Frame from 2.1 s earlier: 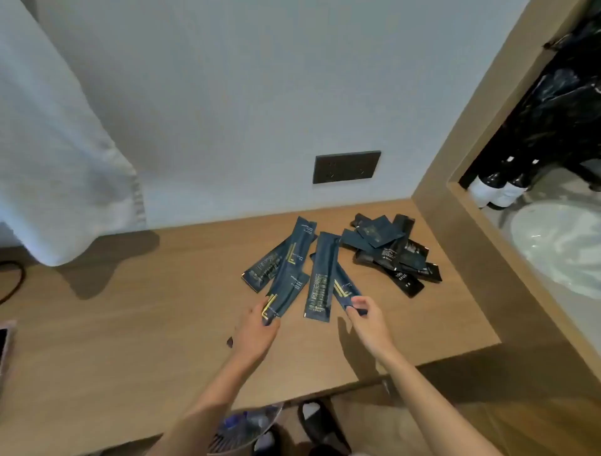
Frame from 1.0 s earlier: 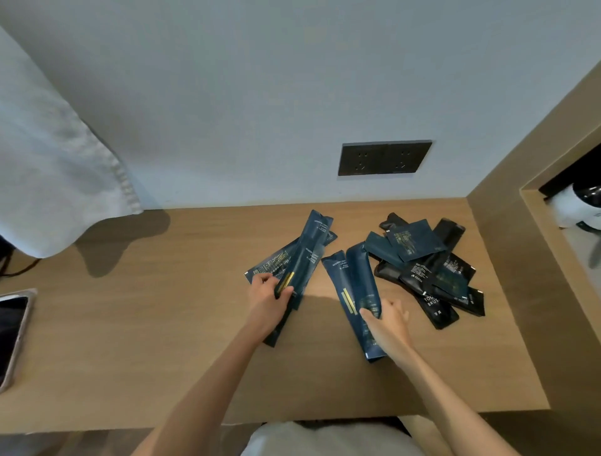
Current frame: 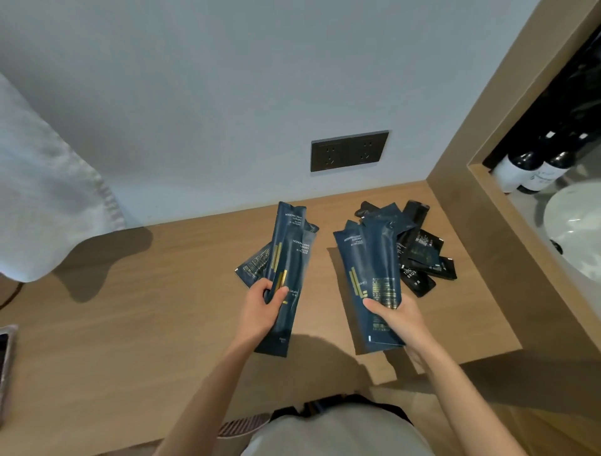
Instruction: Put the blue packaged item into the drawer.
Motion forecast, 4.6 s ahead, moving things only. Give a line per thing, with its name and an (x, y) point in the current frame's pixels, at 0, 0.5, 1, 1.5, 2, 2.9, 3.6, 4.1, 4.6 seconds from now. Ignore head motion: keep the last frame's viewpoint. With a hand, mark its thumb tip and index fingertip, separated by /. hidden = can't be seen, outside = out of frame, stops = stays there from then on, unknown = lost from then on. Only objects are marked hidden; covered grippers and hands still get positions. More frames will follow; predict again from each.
long blue packet with gold logo: (280, 259) (362, 314) outside outside outside outside outside outside outside
long blue packet with gold logo: (289, 287) (357, 345) outside outside outside outside outside outside outside
long blue packet with gold logo: (355, 282) (496, 397) outside outside outside outside outside outside outside
long blue packet with gold logo: (382, 279) (528, 399) outside outside outside outside outside outside outside
left hand: (285, 286)/(277, 298) (365, 347)/(359, 361) outside outside outside outside outside outside outside
right hand: (363, 301)/(368, 290) (485, 400)/(502, 380) outside outside outside outside outside outside outside

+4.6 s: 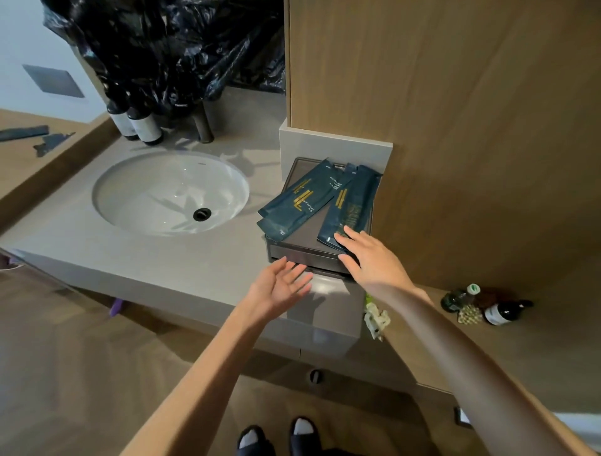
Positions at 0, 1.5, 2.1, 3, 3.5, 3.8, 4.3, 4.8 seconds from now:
long blue packet with gold logo: (294, 190) (294, 190) (303, 185) (290, 186) (283, 188) (281, 195) (271, 188) (245, 214)
long blue packet with gold logo: (302, 204) (302, 204) (310, 197) (291, 204) (296, 214) (295, 216) (282, 210) (262, 239)
long blue packet with gold logo: (358, 207) (358, 207) (357, 203) (365, 213) (339, 209) (330, 206) (332, 198) (325, 247)
dark gray organizer drawer: (310, 260) (301, 308) stops
left hand: (289, 261)/(302, 262) (243, 332)/(216, 322) (297, 205)/(278, 183) (282, 199)/(273, 196) (290, 221)/(276, 186) (284, 222)/(269, 192) (265, 216)/(263, 213) (240, 252)/(235, 243)
right hand: (340, 251)/(336, 230) (340, 247)/(334, 229) (330, 223)/(337, 205) (369, 225)/(371, 211) (347, 219)/(355, 205) (311, 221)/(354, 203) (326, 208)/(338, 206) (330, 256)/(327, 265)

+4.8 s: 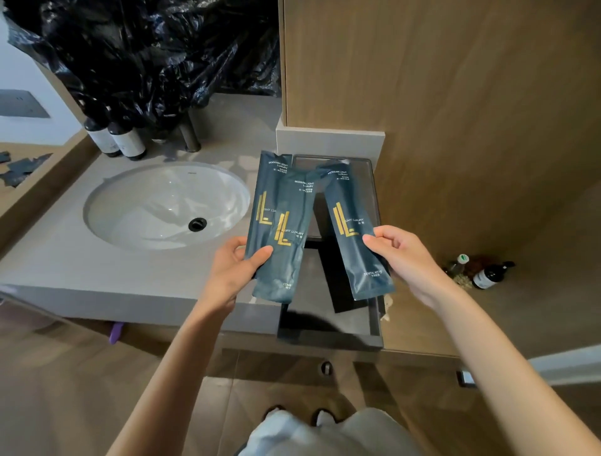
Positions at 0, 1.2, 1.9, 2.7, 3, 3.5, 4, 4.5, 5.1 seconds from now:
long blue packet with gold logo: (266, 212) (204, 272) (287, 326) (325, 297) (324, 290) (304, 279) stops
long blue packet with gold logo: (285, 233) (233, 288) (339, 302) (380, 310) (372, 307) (336, 304) (326, 289) (321, 287) (322, 294)
long blue packet with gold logo: (353, 230) (290, 296) (289, 281) stops
left hand: (269, 248)/(260, 241) (228, 290)/(218, 283) (295, 302)/(287, 312) (322, 298)/(317, 264) (328, 308)/(320, 277) (315, 302)/(321, 272) (309, 289)/(319, 269) (325, 310)/(330, 293) (322, 305)/(328, 294)
right hand: (361, 238)/(357, 247) (310, 289)/(314, 292) (354, 275)/(345, 287) (383, 279)/(381, 295) (377, 281)/(374, 298) (354, 280)/(356, 299) (349, 281)/(346, 275) (348, 285)/(349, 258) (338, 244)/(338, 233)

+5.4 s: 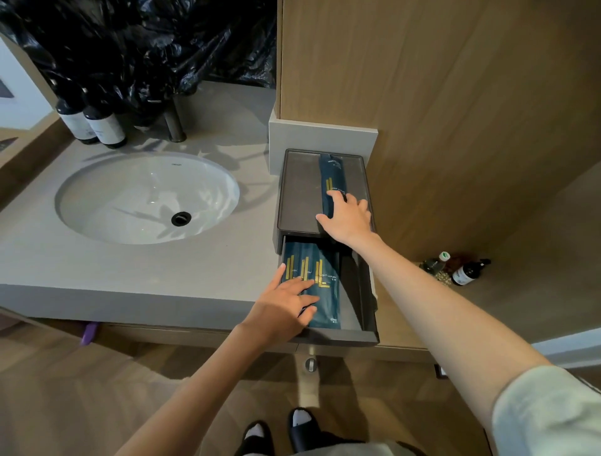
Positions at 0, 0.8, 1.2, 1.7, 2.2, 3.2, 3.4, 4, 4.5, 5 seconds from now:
long blue packet with gold logo: (332, 186) (328, 209) (315, 243) (338, 297) (352, 287) (345, 272) (346, 273) stops
left hand: (318, 300)/(322, 291) (312, 243)/(304, 226) (306, 224)/(309, 218) (325, 266)/(322, 284) (321, 293)/(328, 276) (310, 294)/(319, 268) (312, 295)/(320, 270) (321, 340)/(314, 302) (301, 334)/(305, 321) (72, 331)/(72, 297)
right hand: (320, 214)/(330, 192) (371, 254)/(362, 217) (358, 286)/(340, 268) (353, 329)/(339, 303) (350, 307)/(348, 287) (331, 306)/(332, 282) (340, 304)/(335, 283) (334, 336)/(329, 307) (336, 336)/(332, 318) (163, 293)/(156, 278)

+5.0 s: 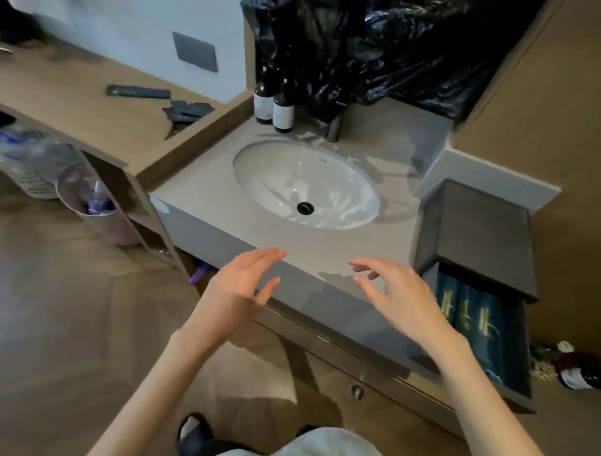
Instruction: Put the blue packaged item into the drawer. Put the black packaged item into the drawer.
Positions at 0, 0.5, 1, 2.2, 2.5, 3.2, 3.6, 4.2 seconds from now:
long blue packet with gold logo: (138, 91) (138, 91) (138, 91) (149, 90) (141, 102) (139, 102) (136, 95) (129, 113)
long blue packet with gold logo: hidden hidden (186, 121) (186, 121) (186, 121) (178, 131) (168, 115) (152, 87)
small square blue sachet: hidden (198, 111) (198, 111) (198, 111) (198, 111) (189, 120) (173, 88) (177, 86)
left hand: (275, 279)/(282, 251) (70, 159)/(85, 143) (60, 89)/(72, 81) (135, 99)/(144, 92) (125, 109)/(135, 103) (132, 111)/(144, 95) (120, 100)/(130, 101) (108, 117)/(124, 102)
right hand: (355, 277)/(346, 261) (142, 149)/(139, 141) (115, 92)/(114, 86) (164, 115)/(182, 118) (160, 108)/(170, 111) (163, 129)/(170, 113) (156, 75)/(162, 72) (159, 58)/(162, 60)

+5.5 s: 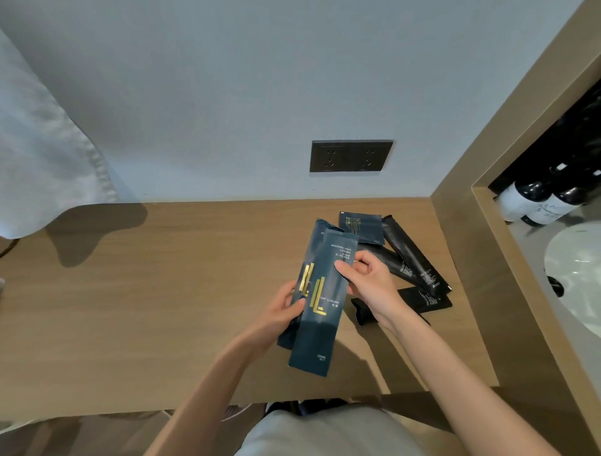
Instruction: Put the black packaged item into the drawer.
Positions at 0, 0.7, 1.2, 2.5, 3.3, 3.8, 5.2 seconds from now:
long blue packet with gold logo: (308, 273) (290, 260) (288, 257) (251, 277) (243, 275) (238, 291) outside
long blue packet with gold logo: (324, 301) (330, 266) (336, 264) (272, 296) (266, 292) (273, 313) hidden
black toothbrush packet: (404, 303) (396, 306) (391, 275) (329, 328) (329, 328) (327, 333) outside
black toothbrush packet: (397, 287) (397, 287) (397, 287) (382, 302) (330, 320) (332, 324) hidden
left hand: (306, 299)/(312, 283) (305, 285)/(297, 262) (308, 281)/(298, 256) (271, 295)/(260, 276) (266, 291)/(254, 271) (264, 309)/(247, 289) outside
right hand: (337, 263)/(340, 260) (402, 317)/(385, 290) (396, 284)/(395, 285) (391, 321)/(398, 295) (342, 331)/(343, 324) (337, 337)/(348, 330) outside

